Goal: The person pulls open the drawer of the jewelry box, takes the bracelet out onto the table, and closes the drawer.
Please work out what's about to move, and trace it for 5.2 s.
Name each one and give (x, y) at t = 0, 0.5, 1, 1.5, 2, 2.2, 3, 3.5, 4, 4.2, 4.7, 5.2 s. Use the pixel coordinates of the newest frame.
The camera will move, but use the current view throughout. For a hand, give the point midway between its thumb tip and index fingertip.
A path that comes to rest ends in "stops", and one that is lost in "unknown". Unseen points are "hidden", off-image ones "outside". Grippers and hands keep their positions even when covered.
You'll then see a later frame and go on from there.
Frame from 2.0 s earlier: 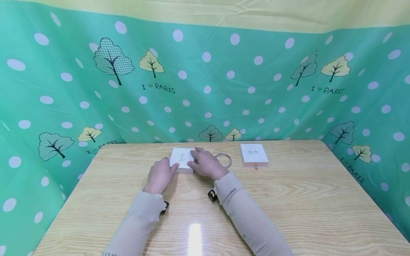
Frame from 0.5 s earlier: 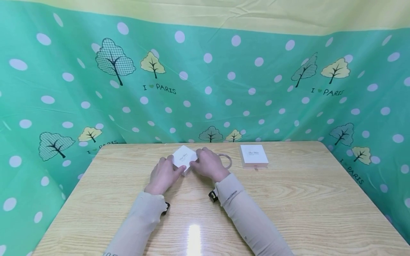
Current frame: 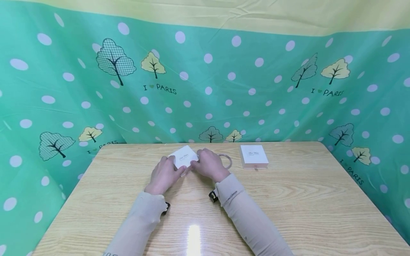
left hand: (177, 166) (177, 165) (176, 163) (178, 167) (177, 165) (177, 165) (176, 164) (177, 161) (179, 160) (184, 161) (204, 162) (221, 167)
right hand: (192, 163) (191, 163) (191, 163) (190, 164) (190, 165) (190, 166) (190, 166) (191, 161) (195, 155) (201, 156) (216, 152) (228, 152)

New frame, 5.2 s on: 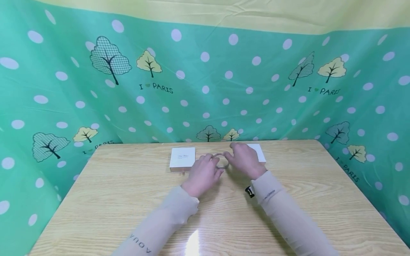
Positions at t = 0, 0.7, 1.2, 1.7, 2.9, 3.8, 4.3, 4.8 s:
left hand: (219, 167) (235, 169) (247, 171) (255, 174) (251, 174) (249, 179) stops
right hand: (226, 151) (245, 150) (257, 148) (265, 148) (257, 149) stops

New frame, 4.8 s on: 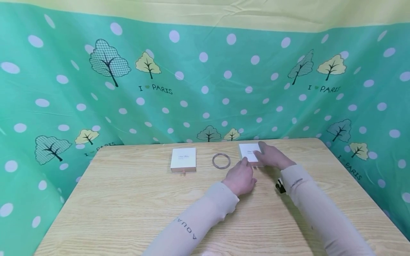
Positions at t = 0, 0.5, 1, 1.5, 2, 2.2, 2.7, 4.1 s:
white square jewelry box: (252, 154) (253, 155) (254, 156) (253, 158) (254, 160) (254, 160) (254, 163) (253, 168)
left hand: (250, 177) (250, 176) (251, 177) (251, 179) (251, 181) (251, 183) (250, 187) (248, 193)
right hand: (256, 146) (257, 147) (258, 149) (258, 150) (258, 152) (259, 153) (259, 155) (257, 161)

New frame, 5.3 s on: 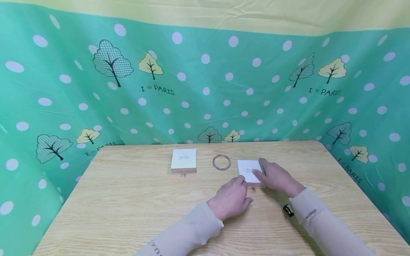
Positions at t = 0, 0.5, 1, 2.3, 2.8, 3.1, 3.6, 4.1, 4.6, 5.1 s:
white square jewelry box: (252, 173) (251, 174) (249, 176) (243, 180) (239, 181) (237, 181) (234, 182) (230, 182) (226, 183) (223, 183)
left hand: (246, 197) (245, 199) (243, 202) (234, 209) (231, 209) (229, 209) (226, 210) (223, 208) (218, 210) (217, 208)
right hand: (256, 166) (255, 168) (253, 170) (247, 174) (243, 176) (241, 177) (238, 178) (234, 178) (230, 178) (227, 178)

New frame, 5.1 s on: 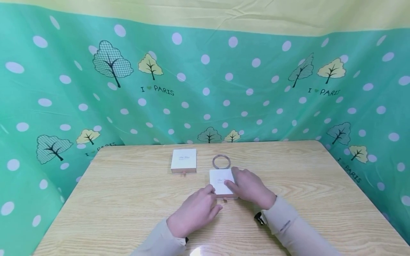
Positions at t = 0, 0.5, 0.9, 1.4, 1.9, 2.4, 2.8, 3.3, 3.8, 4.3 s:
white square jewelry box: (223, 183) (221, 183) (221, 184) (220, 184) (216, 184) (211, 184) (208, 185) (204, 185) (200, 185) (197, 186)
left hand: (217, 208) (213, 207) (214, 208) (213, 208) (209, 209) (203, 211) (201, 210) (198, 209) (196, 208) (193, 206)
right hand: (227, 178) (225, 179) (224, 178) (225, 178) (220, 178) (216, 181) (212, 181) (208, 181) (205, 183) (201, 183)

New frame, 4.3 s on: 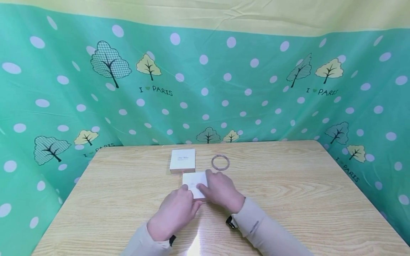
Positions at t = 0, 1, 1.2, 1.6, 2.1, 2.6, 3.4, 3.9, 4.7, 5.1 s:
left hand: (192, 206) (186, 181) (185, 180) (186, 184) (186, 187) (185, 189) (183, 194) stops
right hand: (200, 183) (202, 187) (202, 192) (202, 195) (202, 195) (201, 196) stops

